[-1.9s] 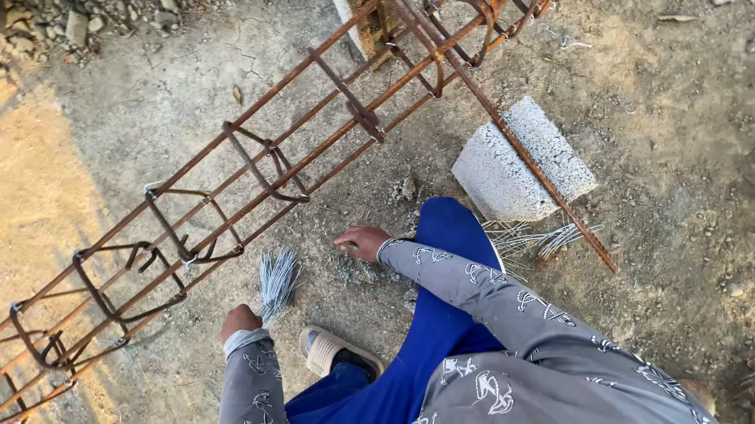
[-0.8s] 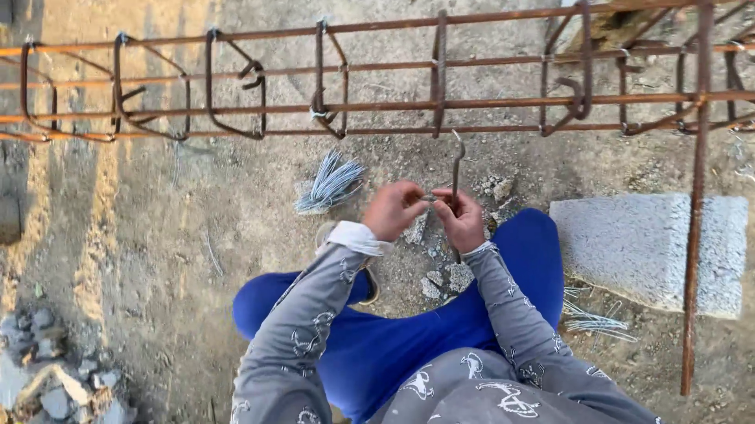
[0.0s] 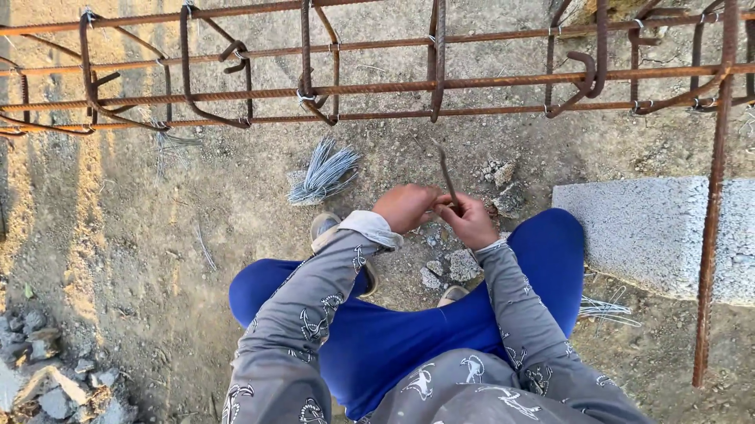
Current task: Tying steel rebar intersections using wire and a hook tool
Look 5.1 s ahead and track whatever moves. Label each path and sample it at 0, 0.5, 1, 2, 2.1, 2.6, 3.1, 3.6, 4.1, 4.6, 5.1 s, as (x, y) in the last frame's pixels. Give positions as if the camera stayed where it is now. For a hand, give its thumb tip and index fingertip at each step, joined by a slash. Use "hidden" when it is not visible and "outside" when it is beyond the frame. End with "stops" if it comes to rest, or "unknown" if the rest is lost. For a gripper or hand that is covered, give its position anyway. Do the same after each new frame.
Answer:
steel rebar tying hook: (453, 194) (447, 185) (449, 188) (453, 182) (455, 183) (458, 187) (453, 201) (441, 206) (434, 204) (434, 204) (449, 195)
silver tie wire: (434, 210) (435, 200) (425, 202) (430, 210) (429, 213) (424, 196) hidden hidden hidden hidden hidden
left hand: (426, 214)/(430, 207) (419, 216)/(421, 210) (419, 202)/(424, 197) (411, 205)/(419, 194) (409, 202)/(418, 192) (413, 193)/(411, 191) (416, 203)/(415, 201) (417, 205)/(414, 205) (417, 207)/(411, 208) (414, 200)/(413, 202) (406, 189)/(405, 183)
right hand: (438, 208)/(436, 200) (443, 192)/(437, 200) (429, 199)/(430, 187) (446, 177)/(443, 175) (446, 177)/(443, 175) (433, 191)/(432, 188) (434, 199)/(429, 197) (429, 211)/(421, 205) (424, 215)/(416, 213) (422, 214)/(417, 218) (432, 201)/(427, 201)

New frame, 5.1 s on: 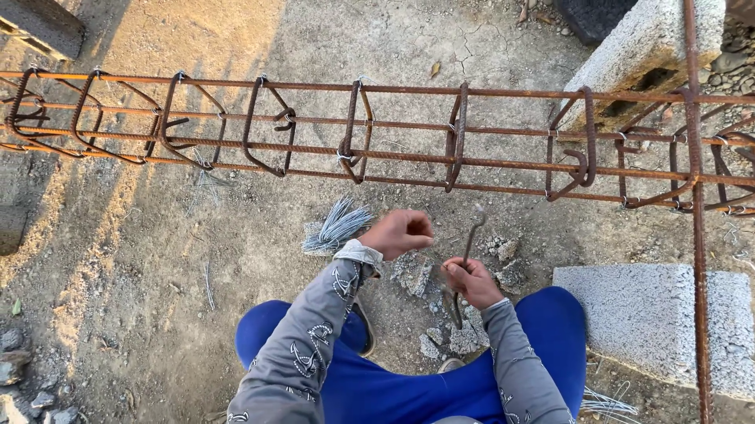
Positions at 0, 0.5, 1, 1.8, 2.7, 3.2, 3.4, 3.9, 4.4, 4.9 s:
steel rebar tying hook: (465, 261) (477, 266) (473, 260) (437, 274) (444, 275) (437, 281) (446, 299) (469, 285) (448, 296) (477, 283)
silver tie wire: hidden hidden hidden (426, 260) (432, 254) (437, 238) (434, 237) (444, 259) (430, 247) (444, 252)
left hand: (429, 246)/(429, 240) (459, 282)/(472, 268) (460, 257)/(469, 256) (422, 233)/(424, 236) (420, 228)/(427, 226) (436, 225)/(434, 230) (433, 226)/(434, 229) (443, 239)/(444, 244) (428, 225)/(432, 231) (434, 225)/(442, 235)
right hand: (448, 264)/(443, 264) (468, 273)/(469, 271) (469, 273)/(460, 272) (431, 268)/(435, 267) (445, 282)/(441, 290) (428, 269)/(434, 276) (437, 281)/(428, 283) (458, 284)/(452, 309) (443, 272)/(437, 286) (461, 283)/(457, 304)

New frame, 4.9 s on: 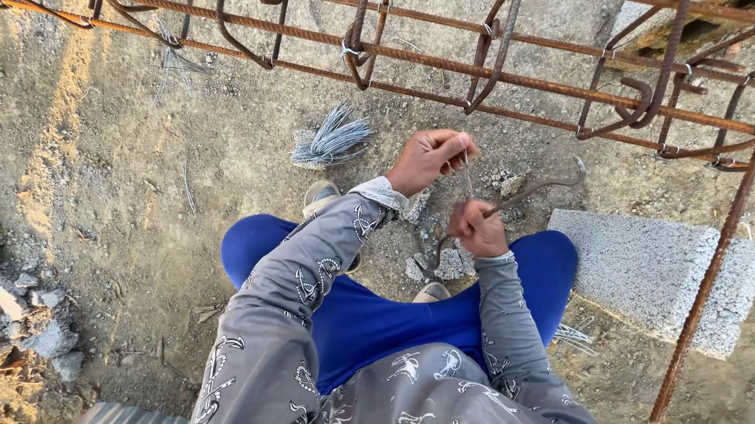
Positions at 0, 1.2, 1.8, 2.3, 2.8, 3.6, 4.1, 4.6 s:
steel rebar tying hook: (495, 208) (526, 148) (526, 157) (508, 182) (521, 209) (551, 185) (515, 262) (502, 290)
silver tie wire: (467, 171) (464, 97) (470, 150) (463, 164) (498, 180) (461, 137) (459, 97) (474, 100)
left hand: (465, 137)/(471, 152) (447, 96)/(454, 95) (450, 149)/(466, 149) (445, 162)/(434, 176) (481, 181)/(477, 198) (459, 154)/(466, 172) (448, 119)/(453, 139) (468, 110)/(471, 127)
right hand: (478, 207)/(468, 228) (535, 145)/(506, 143) (492, 161)/(494, 150) (492, 171)/(496, 166) (515, 168)/(519, 189) (555, 188)/(548, 185) (506, 272)/(515, 242) (536, 323)/(507, 298)

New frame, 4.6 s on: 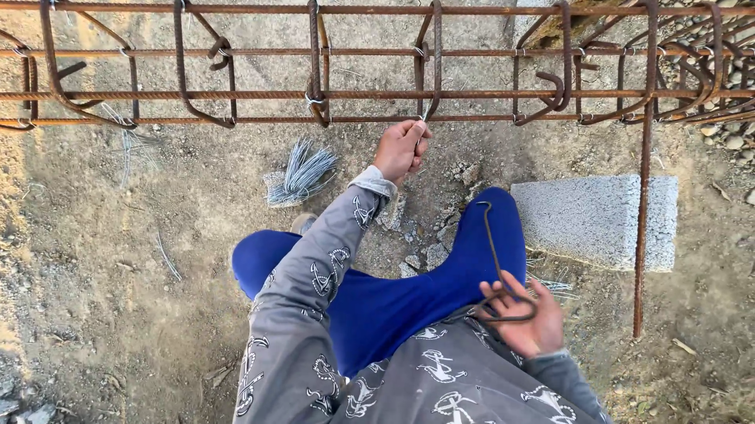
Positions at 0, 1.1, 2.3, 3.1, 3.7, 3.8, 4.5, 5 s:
steel rebar tying hook: (497, 265) (538, 205) (535, 193) (515, 188) (496, 189) (502, 192) (492, 190) (494, 190)
silver tie wire: (423, 115) (437, 104) (447, 94) (442, 101) (429, 100) (426, 103) (424, 90) (421, 95)
left hand: (420, 125)/(428, 138) (425, 115)/(436, 119) (430, 108)/(440, 115) (455, 107)/(468, 102) (431, 98)/(444, 99) (430, 99)/(442, 102) (434, 88)/(442, 90) (438, 91)/(448, 98)
right hand: (535, 282)/(503, 271) (602, 244)/(562, 216) (592, 226)/(554, 204) (572, 217)/(538, 194) (506, 275)/(515, 210) (534, 283)/(532, 209) (504, 248)/(513, 241) (508, 279)/(499, 226)

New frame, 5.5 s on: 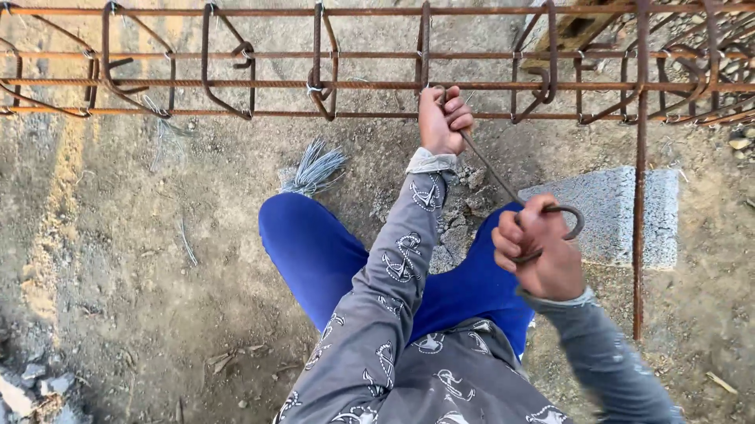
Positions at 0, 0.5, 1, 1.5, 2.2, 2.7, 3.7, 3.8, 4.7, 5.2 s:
steel rebar tying hook: (501, 183) (481, 187) (492, 177) (480, 176) (491, 174) (464, 187) (437, 186) (432, 190) (504, 170) (552, 183)
silver tie wire: (426, 87) (423, 89) (421, 82) (420, 79) (416, 85) (427, 87) (415, 88) (409, 93) (420, 100) (420, 100)
left hand: (441, 88)/(453, 88) (420, 92)/(436, 101) (426, 81)/(437, 95) (430, 81)/(450, 87) (424, 87)/(451, 88) (428, 105)/(438, 107) (430, 96)/(411, 97) (420, 95)/(408, 100) (303, 210)/(284, 212) (275, 175)/(273, 175)
right hand: (540, 206)/(538, 218) (495, 277)/(486, 227) (536, 205)/(539, 211) (504, 230)/(489, 223) (565, 207)/(546, 221) (468, 263)/(486, 263) (455, 233)/(461, 205) (434, 215)/(435, 203) (509, 192)/(500, 213) (552, 196)/(530, 211)

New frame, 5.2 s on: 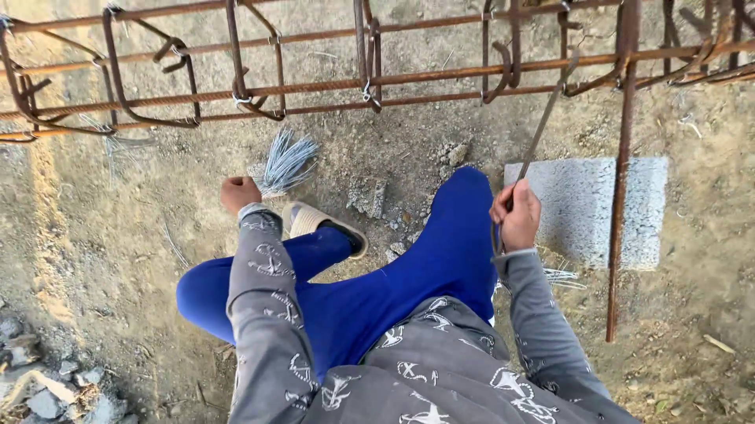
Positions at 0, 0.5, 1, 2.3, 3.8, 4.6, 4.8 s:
steel rebar tying hook: (525, 167) (504, 150) (478, 125) (470, 194) (494, 195) (490, 232) (537, 235)
silver tie wire: hidden hidden hidden (450, 223) (438, 213) (460, 254) (479, 269)
left hand: (247, 178)/(245, 178) (233, 149)/(227, 148) (382, 146)/(385, 134) (436, 216)/(434, 219) (402, 238)/(407, 225) (441, 279)/(446, 277) (476, 310)/(485, 308)
right hand: (526, 181)/(504, 200) (503, 164)/(483, 191) (483, 135)/(470, 156) (460, 233)/(460, 225) (471, 215)/(493, 220) (493, 223)/(504, 229) (469, 225)/(483, 232)

